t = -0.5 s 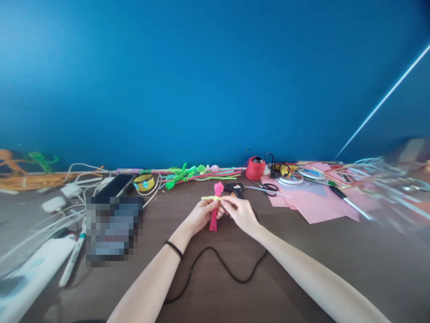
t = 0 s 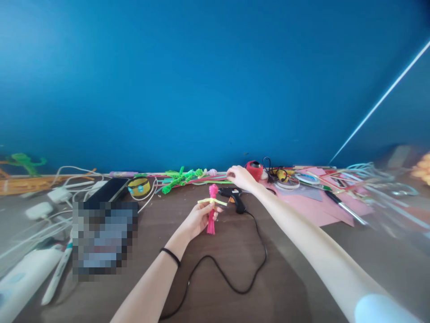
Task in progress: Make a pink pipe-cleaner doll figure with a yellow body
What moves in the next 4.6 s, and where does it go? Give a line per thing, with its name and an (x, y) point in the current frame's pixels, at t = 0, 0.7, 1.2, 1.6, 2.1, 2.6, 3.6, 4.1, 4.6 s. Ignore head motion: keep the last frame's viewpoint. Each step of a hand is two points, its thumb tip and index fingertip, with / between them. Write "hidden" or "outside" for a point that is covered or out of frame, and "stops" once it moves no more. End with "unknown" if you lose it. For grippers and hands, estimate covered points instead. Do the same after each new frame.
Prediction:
pink and yellow pipe-cleaner doll: (212, 207) (211, 206) (208, 203) (203, 204) (207, 205) (210, 206) (219, 206) stops
long pink pipe cleaner: (208, 178) (206, 173) (230, 164) (258, 222) (279, 230) (261, 236) (264, 237) stops
left hand: (215, 204)/(216, 205) (215, 203)/(216, 203) (210, 201)/(211, 200) (205, 201)/(205, 200) (211, 201)/(210, 201) (214, 204)/(211, 203) (214, 198)/(220, 200) (220, 202)/(219, 199) (221, 201)/(220, 199)
right hand: (229, 177)/(227, 178) (229, 158)/(224, 162) (265, 165)/(257, 166) (292, 230)/(290, 233) (237, 214)/(233, 212) (219, 208)/(218, 211) (224, 204)/(227, 204) stops

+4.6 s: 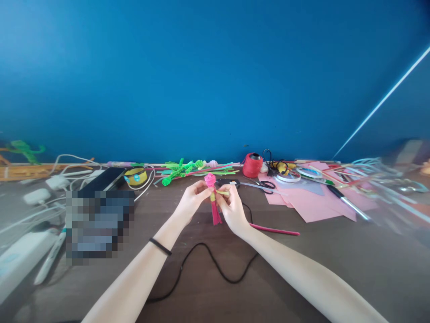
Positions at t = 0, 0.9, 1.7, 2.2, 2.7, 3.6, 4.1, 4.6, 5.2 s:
pink and yellow pipe-cleaner doll: (213, 197) (208, 201) (211, 206) (210, 201) (207, 198) (207, 204) (208, 202) stops
long pink pipe cleaner: (259, 227) (261, 224) (267, 201) (261, 210) (256, 207) (256, 204) (256, 194) (256, 199) (258, 201)
left hand: (215, 190)/(214, 188) (212, 190)/(215, 190) (218, 199)/(221, 198) (213, 190)/(213, 195) (212, 185)/(211, 190) (217, 192)/(216, 197) (214, 193)/(212, 199) (215, 189)/(216, 193) (215, 187)/(217, 192)

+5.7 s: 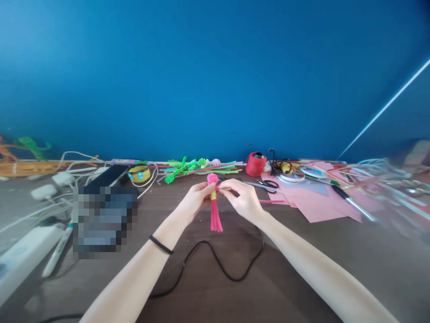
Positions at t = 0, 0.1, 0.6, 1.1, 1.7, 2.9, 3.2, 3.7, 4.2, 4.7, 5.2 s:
pink and yellow pipe-cleaner doll: (214, 199) (214, 199) (214, 199) (217, 198) (214, 196) (211, 199) (210, 201) (210, 205) (206, 194) (211, 210) (204, 197)
long pink pipe cleaner: (260, 201) (260, 201) (259, 198) (259, 199) (261, 202) (271, 204) (278, 203) (262, 187) (263, 208) (270, 199) (252, 197)
left hand: (219, 185)/(219, 190) (219, 185)/(219, 190) (220, 184)/(218, 191) (222, 184)/(219, 189) (218, 187)/(215, 190) (217, 187)/(218, 189) (218, 190)/(217, 194) (219, 198)/(219, 201) (213, 184)/(211, 185) (222, 204)/(221, 206) (212, 187)/(209, 191)

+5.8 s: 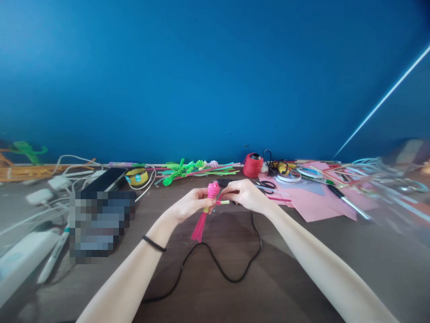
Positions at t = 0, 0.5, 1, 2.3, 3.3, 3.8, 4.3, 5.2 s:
pink and yellow pipe-cleaner doll: (207, 208) (202, 199) (204, 205) (207, 210) (202, 196) (206, 208) stops
long pink pipe cleaner: (267, 197) (217, 193) (218, 199) (259, 195) (219, 197) (222, 201) (220, 193) (221, 197)
left hand: (218, 201)/(217, 205) (210, 190)/(206, 193) (214, 197)/(211, 201) (218, 202)/(214, 207) (209, 185)/(205, 188) (217, 199)/(212, 202) (212, 194)/(209, 199) (214, 198)/(210, 201)
right hand: (224, 197)/(218, 198) (221, 195)/(215, 197) (222, 201)/(219, 202) (222, 206)/(219, 212) (222, 200)/(222, 201) (226, 199)/(223, 201) (224, 193)/(225, 195) (225, 198)/(223, 198)

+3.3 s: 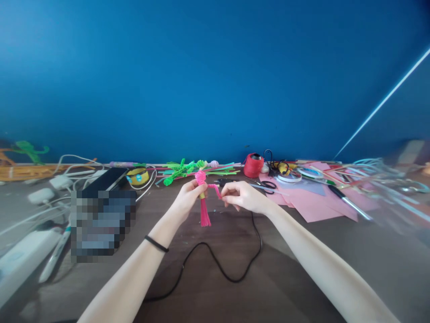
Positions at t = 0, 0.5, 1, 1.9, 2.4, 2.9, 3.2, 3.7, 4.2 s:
pink and yellow pipe-cleaner doll: (202, 196) (207, 208) (204, 203) (204, 206) (204, 206) (205, 203) (205, 201) stops
long pink pipe cleaner: (220, 196) (223, 201) (221, 193) (221, 197) (222, 194) (221, 190) (220, 189) (238, 202) (243, 207)
left hand: (209, 185)/(206, 188) (218, 199)/(213, 202) (213, 194)/(209, 199) (215, 198)/(211, 201) (215, 198)/(211, 204) (213, 193)/(210, 197) (211, 190)/(209, 194) stops
right hand: (223, 200)/(223, 201) (227, 199)/(223, 200) (225, 193)/(226, 195) (226, 198)/(224, 198) (228, 191)/(226, 195) (223, 188)/(226, 191) (222, 189)/(224, 190) (221, 193)/(222, 189) (221, 194)/(219, 190)

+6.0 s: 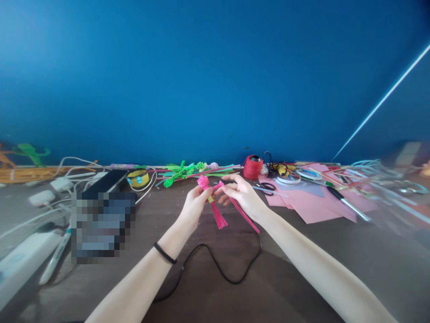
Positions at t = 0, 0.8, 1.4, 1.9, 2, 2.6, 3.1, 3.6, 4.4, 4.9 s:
pink and yellow pipe-cleaner doll: (211, 200) (213, 205) (211, 208) (212, 213) (212, 213) (215, 214) (209, 209) (208, 208) (214, 214) (210, 210)
long pink pipe cleaner: (241, 211) (243, 220) (233, 220) (246, 222) (246, 221) (228, 206) (239, 218) (243, 225) (227, 207) (218, 201)
left hand: (215, 188)/(213, 191) (216, 193)/(216, 197) (216, 199)/(216, 201) (217, 206)/(217, 207) (217, 206)/(217, 207) (224, 208)/(222, 209) (215, 200)/(214, 201) (212, 199)/(211, 202) (222, 208)/(220, 210) (216, 201)/(215, 204)
right hand: (221, 187)/(224, 182) (220, 196)/(220, 192) (217, 203)/(221, 199) (221, 213)/(225, 211) (221, 214)/(225, 212) (229, 205)/(230, 206) (219, 202)/(220, 205) (216, 206)/(219, 207) (225, 202)/(225, 205) (219, 205)/(220, 209)

